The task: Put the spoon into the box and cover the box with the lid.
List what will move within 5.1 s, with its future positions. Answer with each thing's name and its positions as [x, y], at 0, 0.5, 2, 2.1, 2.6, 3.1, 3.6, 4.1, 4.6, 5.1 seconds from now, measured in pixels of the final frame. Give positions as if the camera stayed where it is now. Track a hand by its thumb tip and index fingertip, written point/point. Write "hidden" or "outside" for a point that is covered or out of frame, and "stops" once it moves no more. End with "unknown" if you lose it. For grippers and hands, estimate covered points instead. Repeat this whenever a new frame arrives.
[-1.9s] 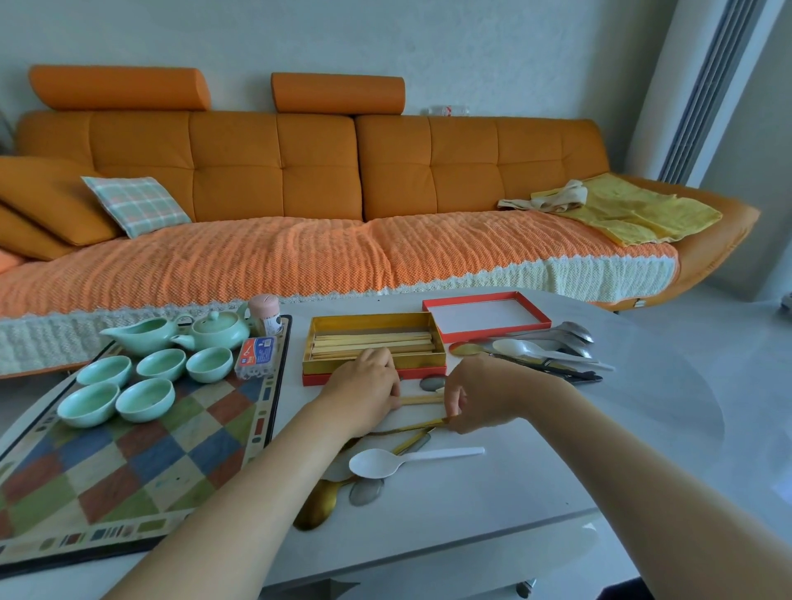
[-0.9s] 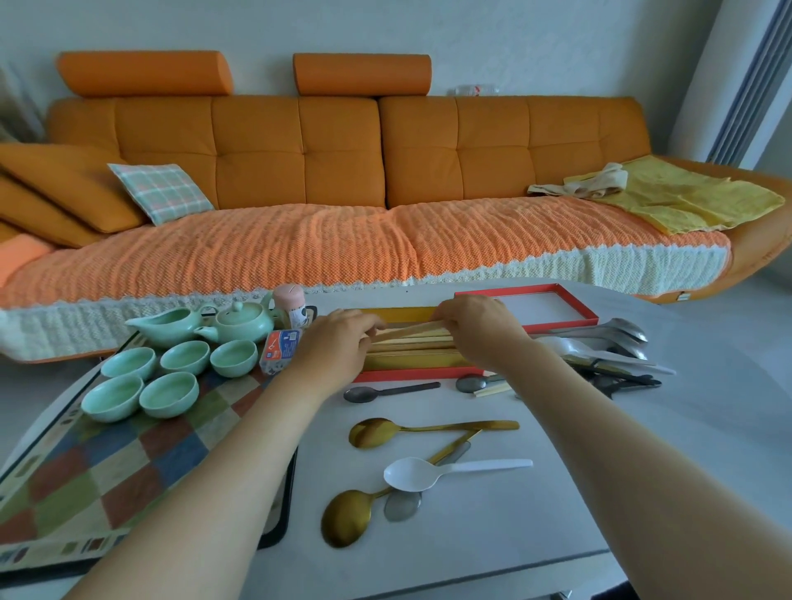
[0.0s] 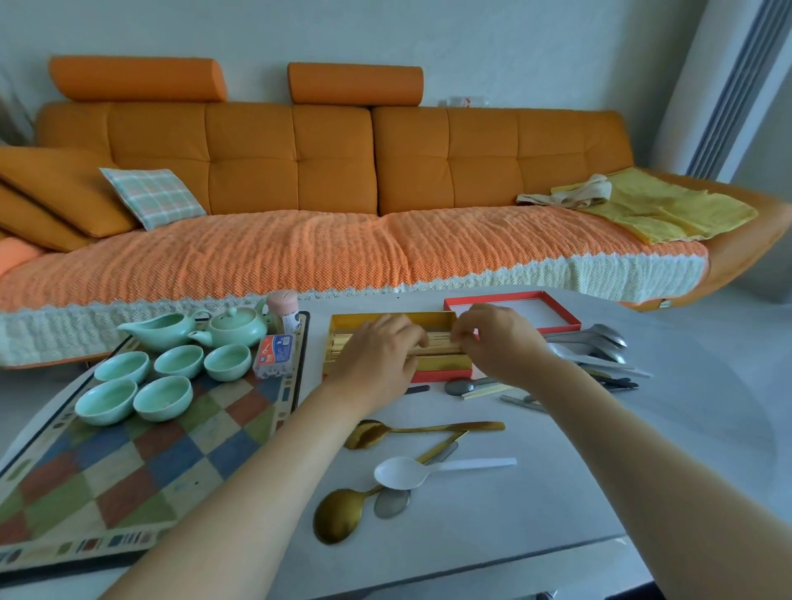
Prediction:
wooden chopstick: [495, 390] [479, 397] [417, 337] [407, 329] [393, 344] hidden hidden hidden hidden hidden
small steel spoon: [474, 384] [474, 384] [474, 384] [474, 384] [474, 384] [474, 384] [474, 384] [452, 395] [430, 406] [417, 346]
left hand: [416, 356]/[426, 342] [477, 395]/[477, 385] [388, 338]/[399, 337] [366, 324]/[378, 325] [384, 350]/[382, 356] [390, 367]/[387, 346] [394, 371]/[392, 373] [439, 402]/[444, 394] [418, 407]/[418, 403] [394, 346]/[397, 344]
right hand: [469, 331]/[451, 340] [481, 388]/[465, 388] [452, 338]/[439, 336] [451, 327]/[436, 327] [444, 333]/[422, 333] [396, 340]/[405, 363] [430, 359]/[414, 367] [484, 385]/[466, 390] [438, 397]/[432, 397] [443, 338]/[428, 341]

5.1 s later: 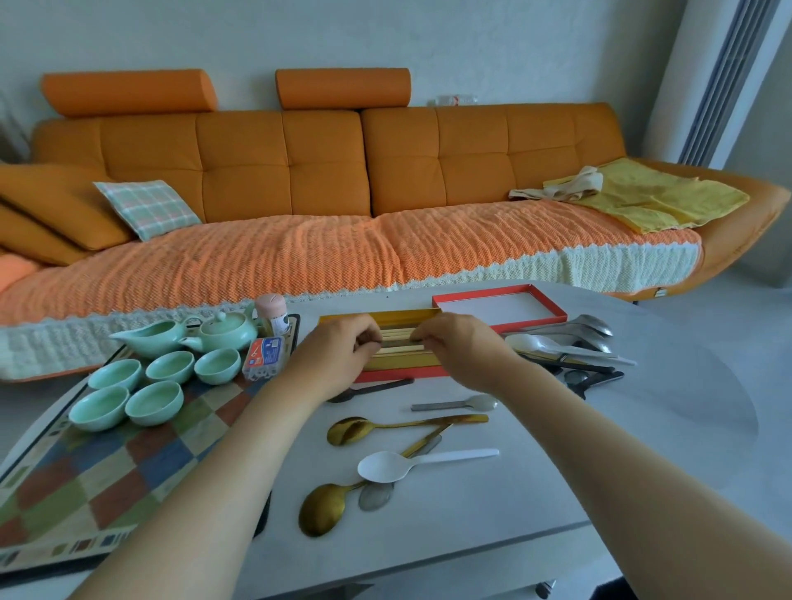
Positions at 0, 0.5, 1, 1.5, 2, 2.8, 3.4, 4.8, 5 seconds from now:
small dark metal spoon: [369, 388] [369, 388] [369, 388] [360, 398] [358, 402] [374, 347] stops
gold spoon: [402, 424] [402, 424] [402, 424] [402, 424] [402, 424] [402, 424] [391, 428] [369, 349] [370, 350]
left hand: [377, 344]/[381, 342] [360, 340]/[362, 341] [352, 372]/[349, 370] [352, 404]/[363, 387] [354, 406]/[361, 391] [374, 360]/[370, 339] [386, 431]/[380, 414] [365, 349]/[360, 347] [372, 354]/[367, 343]
right hand: [426, 334]/[412, 338] [383, 355]/[385, 364] [384, 369]/[365, 377] [374, 398]/[367, 387] [368, 401]/[369, 398] [391, 336]/[388, 346] [402, 424]/[398, 424] [379, 341]/[382, 352] [378, 351]/[385, 365]

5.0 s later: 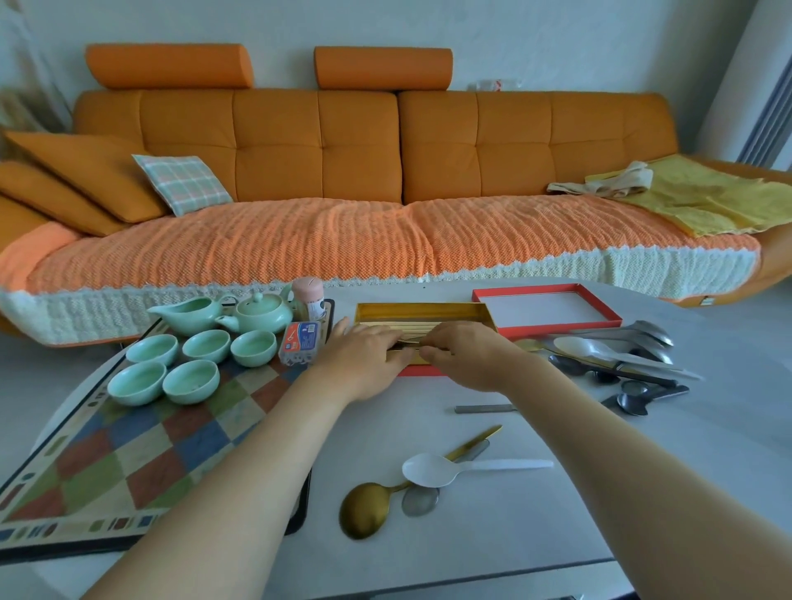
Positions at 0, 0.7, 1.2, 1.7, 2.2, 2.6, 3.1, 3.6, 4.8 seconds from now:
gold spoon: [411, 343] [391, 343] [391, 343] hidden hidden hidden hidden hidden hidden
white plastic spoon: [467, 466] [478, 474] [435, 413] [424, 323] [416, 337] [408, 341] [398, 345] stops
large round gold spoon: [405, 486] [405, 486] [405, 486] [405, 486] [405, 486] [405, 486] [411, 470] [406, 404] [437, 333]
left hand: [414, 347]/[407, 335] [451, 475]/[430, 448] [410, 403]/[412, 406] [399, 318]/[404, 316] [407, 337]/[403, 337] [408, 355]/[405, 336] [411, 484]/[398, 453] [383, 392]/[391, 394] [438, 338]/[437, 315]
right hand: [421, 345]/[425, 359] [461, 458]/[460, 450] [451, 415]/[453, 420] [452, 319]/[441, 314] [430, 324]/[429, 345] [429, 347]/[417, 351] [425, 446]/[424, 438] [428, 391]/[421, 396] [488, 312]/[465, 311]

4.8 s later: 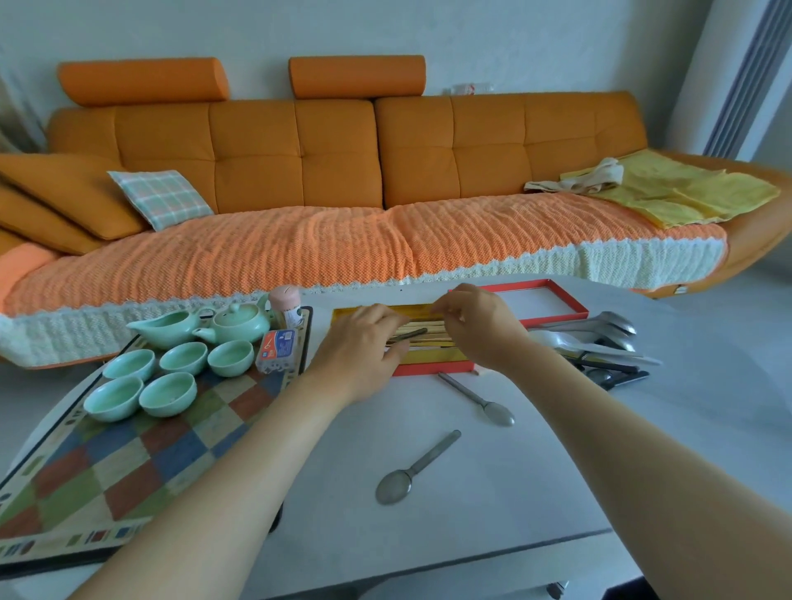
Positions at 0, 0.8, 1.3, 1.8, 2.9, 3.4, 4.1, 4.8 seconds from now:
white plastic spoon: [563, 344] [570, 343] [526, 314] [406, 331] [380, 348] stops
small steel spoon: [479, 401] [479, 401] [479, 401] [479, 401] [473, 395] [437, 319] [402, 334] hidden
left hand: [406, 338]/[406, 316] [545, 343]/[564, 324] [503, 317]/[518, 291] [374, 335]/[384, 311] [449, 385]/[469, 372] [414, 325]/[422, 330] [381, 335]/[385, 315] [414, 386]/[412, 389]
right hand: [454, 311]/[433, 311] [584, 345]/[563, 339] [549, 309]/[531, 310] [442, 322]/[415, 323] [477, 402]/[462, 393] [454, 316]/[463, 281] [423, 327]/[404, 327] [435, 406]/[416, 421]

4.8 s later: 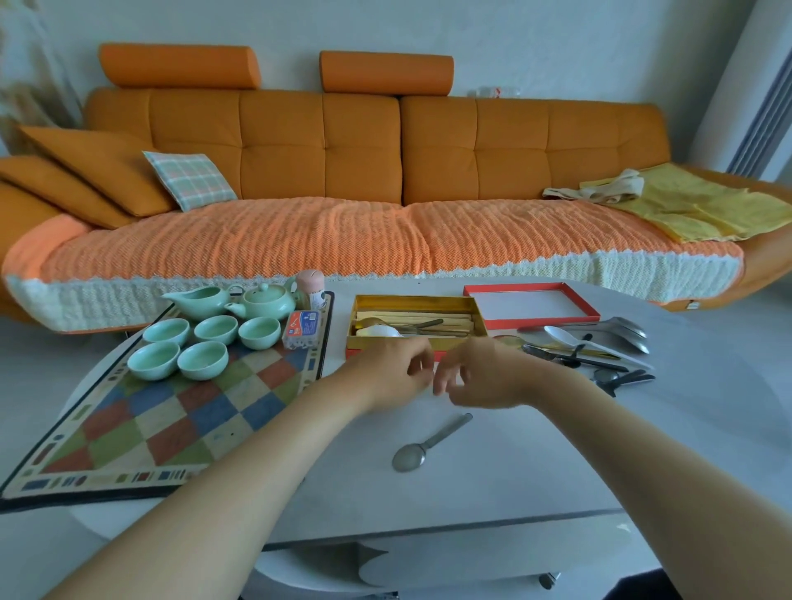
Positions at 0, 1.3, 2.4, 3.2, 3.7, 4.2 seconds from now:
small steel spoon: [429, 443] [420, 329] stops
white plastic spoon: [592, 345] [592, 345] [588, 344] [461, 303] [418, 318] hidden
left hand: [433, 368]/[431, 371] [413, 341]/[414, 324] [572, 349]/[575, 326] [437, 304]/[444, 295] [406, 321]/[409, 318] [439, 319]/[439, 303]
right hand: [451, 388]/[433, 400] [434, 317]/[427, 327] [615, 350]/[589, 337] [488, 301]/[467, 294] [441, 314]/[426, 320] [468, 303]/[455, 301]

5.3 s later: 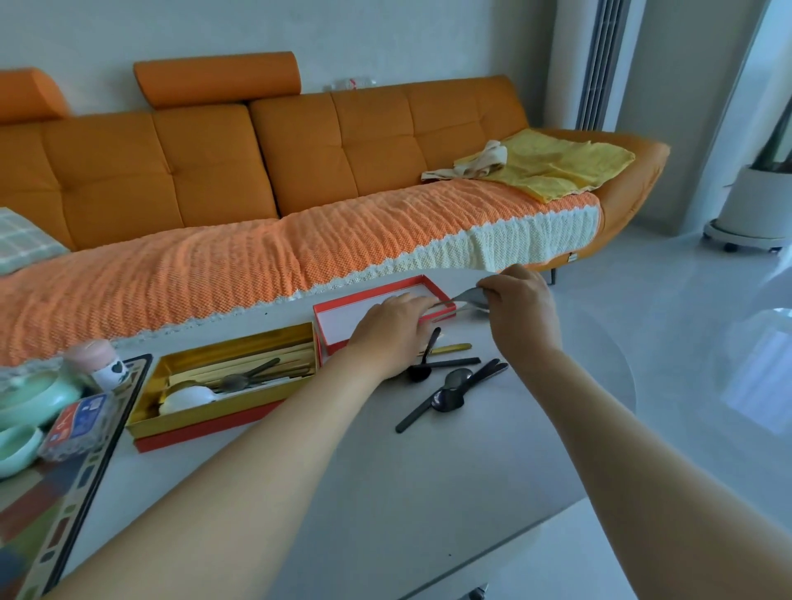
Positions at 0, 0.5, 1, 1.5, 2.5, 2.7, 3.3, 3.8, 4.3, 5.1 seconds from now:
large steel spoon: [460, 298] [346, 261] [237, 294] [201, 347] [218, 388] [218, 388] [218, 388] [218, 388] [218, 388] hidden
wooden chopstick: hidden [361, 390] [361, 390] [361, 390] [361, 390] [361, 390] [361, 390] [402, 349] [357, 315] [252, 350]
left hand: [430, 318]/[438, 299] [320, 285]/[338, 289] [99, 328]/[106, 304] [172, 361]/[187, 336] [310, 358]/[328, 336] [333, 349]/[362, 328] [402, 369]/[387, 373] [377, 359]/[371, 367] [346, 302]/[359, 297] [222, 363]/[233, 346]
right hand: [498, 291]/[483, 287] [342, 284]/[332, 279] [246, 301]/[232, 301] [223, 345]/[215, 363] [408, 346]/[378, 343] [430, 357]/[399, 370] [436, 364]/[410, 374] [427, 367]/[407, 373] [393, 363]/[382, 371] [289, 332]/[261, 335]

